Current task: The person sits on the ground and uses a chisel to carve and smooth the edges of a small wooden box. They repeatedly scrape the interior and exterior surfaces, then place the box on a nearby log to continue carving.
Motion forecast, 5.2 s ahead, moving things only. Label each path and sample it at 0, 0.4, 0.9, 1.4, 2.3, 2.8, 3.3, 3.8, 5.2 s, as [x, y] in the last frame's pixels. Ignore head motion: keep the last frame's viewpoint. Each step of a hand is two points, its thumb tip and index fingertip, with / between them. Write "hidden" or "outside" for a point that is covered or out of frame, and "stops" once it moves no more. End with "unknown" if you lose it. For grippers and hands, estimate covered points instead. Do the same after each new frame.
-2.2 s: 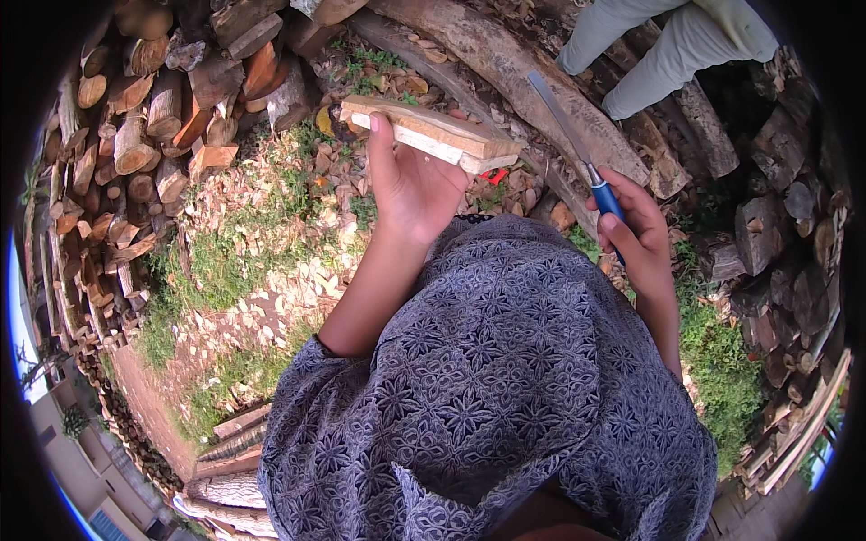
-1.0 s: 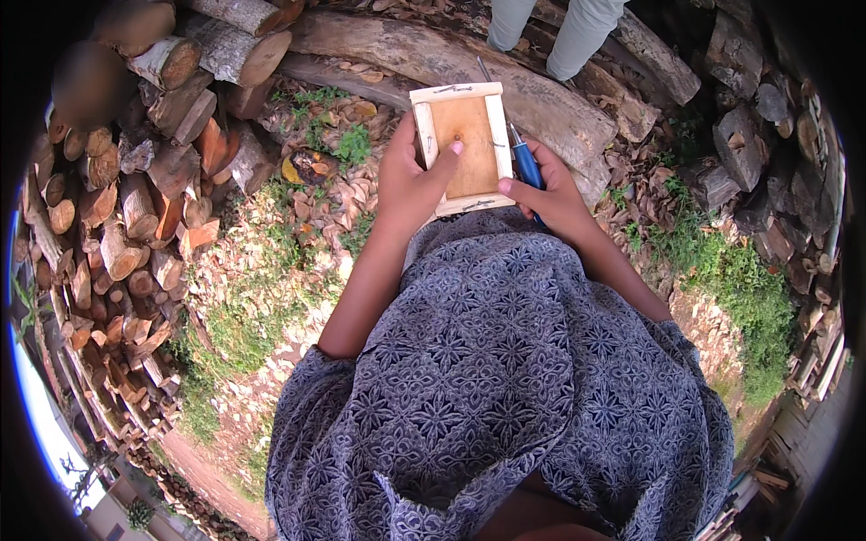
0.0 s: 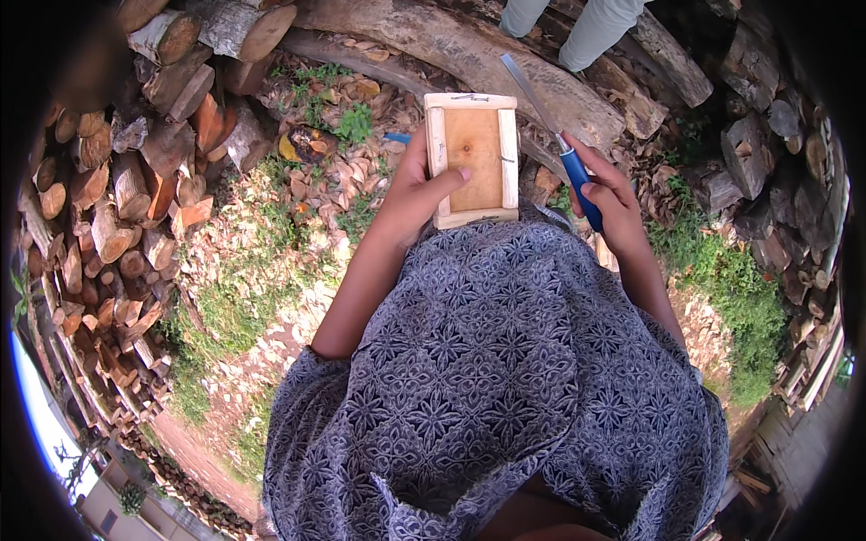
small wooden box: [472, 158] [478, 159] [497, 167] [489, 182] [485, 188] [490, 192] [487, 191] [488, 196] [592, 90]
blue-handled chisel: [562, 141] [603, 126] [582, 63] [528, 80] [545, 109] [542, 122] [525, 155] [525, 137] [653, 192]
left hand: [468, 170]/[454, 120] [418, 118]/[470, 115] [451, 119]/[494, 131] [438, 135]/[484, 144] [440, 146]/[500, 149] [445, 145]/[515, 158] [438, 145]/[511, 156] [441, 154]/[515, 165] [564, 70]/[579, 33]
right hand: [577, 182]/[565, 136] [698, 147]/[685, 118] [690, 4]/outside outside outside/[568, 5] outside/[547, 7] [513, 22]/[517, 51] [534, 11]/[537, 42] [675, 221]/[663, 191]

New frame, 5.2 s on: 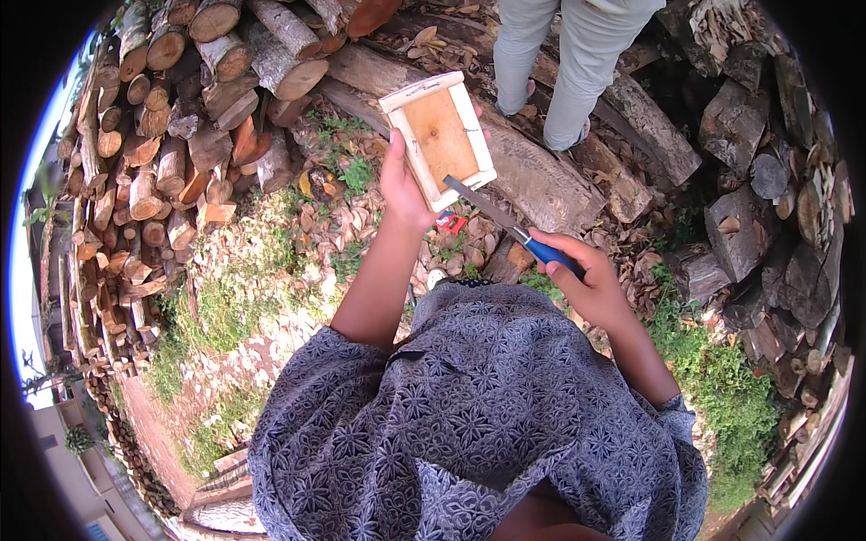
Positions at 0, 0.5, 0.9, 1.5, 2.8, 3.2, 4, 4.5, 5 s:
small wooden box: [438, 141] [351, 181] [261, 248] [194, 333] [211, 389] [219, 360] [263, 377] [260, 423] [255, 442]
blue-handled chisel: [520, 235] [468, 243] [316, 254] [230, 321] [269, 273] [285, 247] [285, 283] [278, 353] [279, 375]
left hand: [386, 126]/[446, 96] [298, 203]/[345, 133] [220, 279]/[249, 209] [180, 364]/[177, 306] [203, 422]/[195, 393] [205, 384]/[210, 363] [263, 394]/[260, 390] [261, 431]/[258, 440] [259, 449]/[253, 459]
right hand: [549, 266]/[533, 235] [497, 264]/[479, 239] [347, 277]/[330, 253] [247, 327]/[233, 314] [285, 261]/[272, 261] [300, 236]/[289, 238] [303, 262]/[285, 269] [290, 333]/[274, 340] [290, 359]/[277, 364]

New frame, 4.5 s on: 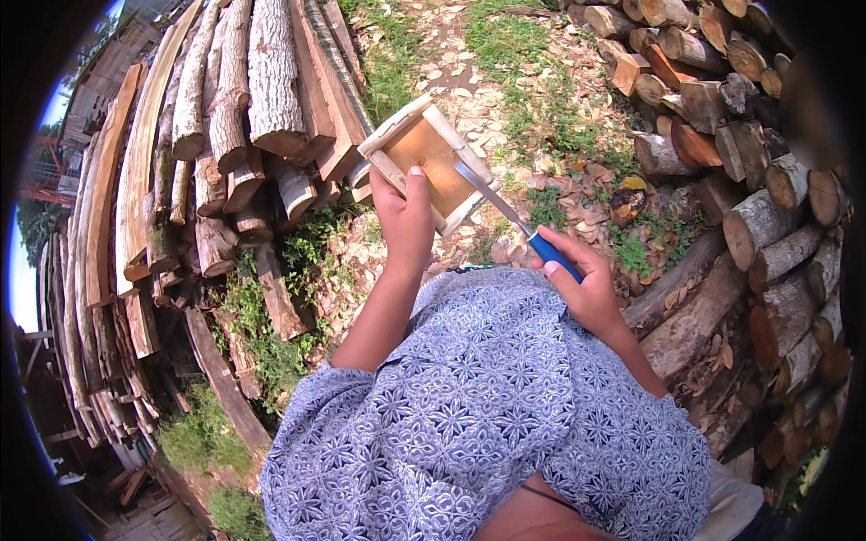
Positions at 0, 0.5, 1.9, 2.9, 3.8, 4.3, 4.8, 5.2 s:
small wooden box: [426, 164] [397, 148] [394, 216] [416, 248] [375, 223] [434, 225] [395, 300] [406, 278]
blue-handled chisel: [525, 230] [495, 218] [463, 159] [377, 119] [534, 193] [574, 238] [591, 261] [601, 276]
left hand: [416, 168]/[397, 148] [387, 156]/[367, 133] [370, 185]/[400, 170] [403, 216]/[427, 204] [328, 206]/[394, 199] [397, 213]/[434, 202] [392, 291]/[390, 288] [399, 273]/[396, 272]
right hand: [549, 264]/[541, 229] [516, 252]/[509, 219] [533, 159]/[535, 117] [342, 139]/[340, 98] [585, 216]/[577, 212] [596, 232]/[596, 233] [612, 346]/[612, 352] [610, 284]/[603, 289]

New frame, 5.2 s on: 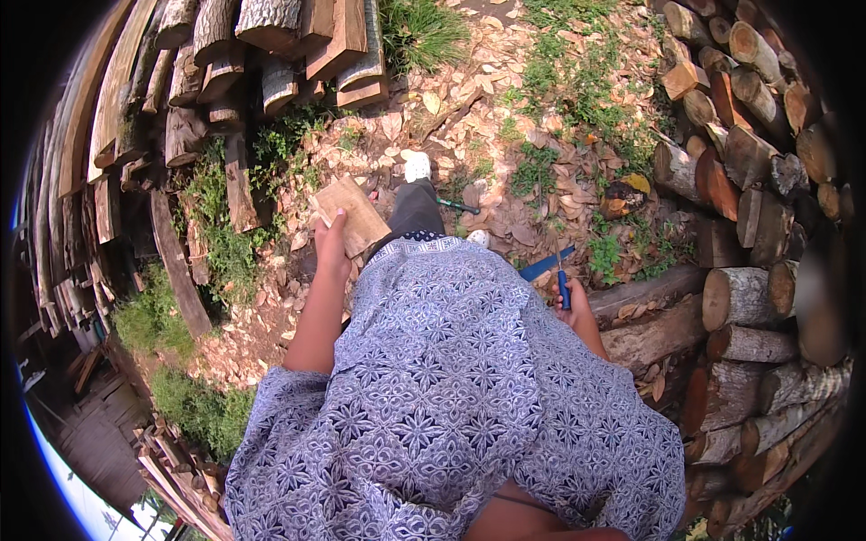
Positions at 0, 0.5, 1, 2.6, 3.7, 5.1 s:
small wooden box: [349, 216] [336, 155] [329, 27] outside outside [549, 21]
blue-handled chisel: [560, 268] hidden hidden hidden outside hidden
left hand: [342, 210]/[341, 207] [338, 147]/[329, 153] [311, 23]/[317, 26] outside outside [532, 10]/[555, 25]
right hand: [566, 281]/[557, 281] [563, 223]/[557, 227] [544, 99]/[539, 106] outside outside outside

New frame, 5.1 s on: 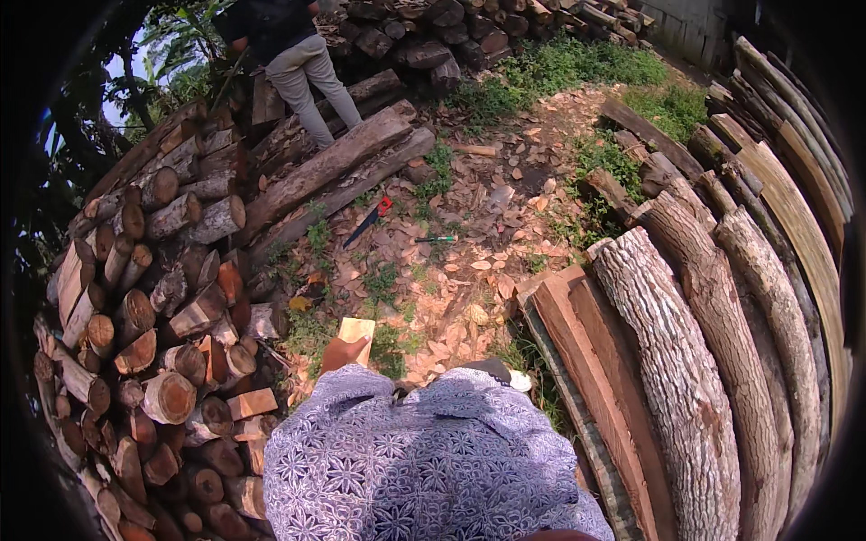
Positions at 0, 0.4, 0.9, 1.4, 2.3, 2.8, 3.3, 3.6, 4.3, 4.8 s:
small wooden box: [355, 341] [358, 365] [430, 323] [329, 317] [424, 327] [435, 324] [491, 344] [529, 365] [632, 349] [707, 346]
blue-handled chisel: hidden hidden hidden hidden [457, 330] [465, 326] [527, 348] [558, 382] [590, 425] [512, 475]
left hand: [369, 343]/[352, 350] [356, 360]/[347, 371] [425, 323]/[416, 307] [327, 312]/[318, 320] [416, 315]/[423, 321] [421, 316]/[429, 320] [477, 336]/[483, 333] [517, 355]/[519, 358] [621, 344]/[633, 330] [688, 343]/[706, 321]
right hand: [575, 451]/[574, 450] [554, 422]/[552, 421] [521, 419]/[521, 423] [506, 424]/[507, 431] [436, 337]/[445, 343] [442, 332]/[451, 337] [506, 351]/[510, 356] [545, 379]/[540, 384] [577, 407]/[575, 416] [514, 460]/[509, 464]

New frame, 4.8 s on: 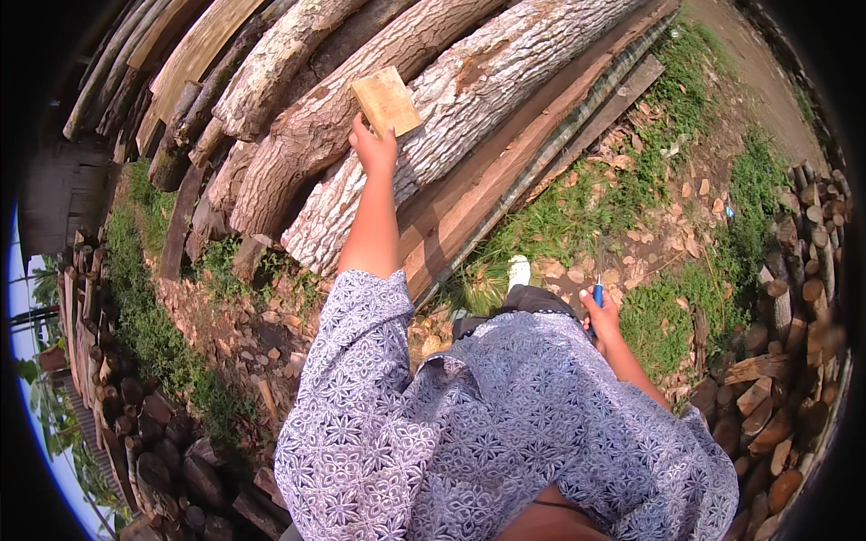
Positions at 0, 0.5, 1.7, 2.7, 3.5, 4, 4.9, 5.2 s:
small wooden box: [387, 103] [394, 128] [417, 119] [418, 110] stops
blue-handled chisel: [598, 283] [489, 184] [439, 120] [432, 111] [433, 106] [434, 103] [443, 100] [434, 98]
left hand: [391, 128]/[358, 113] [397, 146]/[371, 92] [421, 154]/[403, 105] [440, 140]/[399, 103] stops
right hand: [584, 290]/[587, 289] [500, 201]/[490, 176] [450, 138]/[442, 118] [443, 123]/[438, 108] [442, 119]/[438, 105] [445, 113]/[438, 103] [455, 107]/[447, 98] [447, 105]/[440, 98]

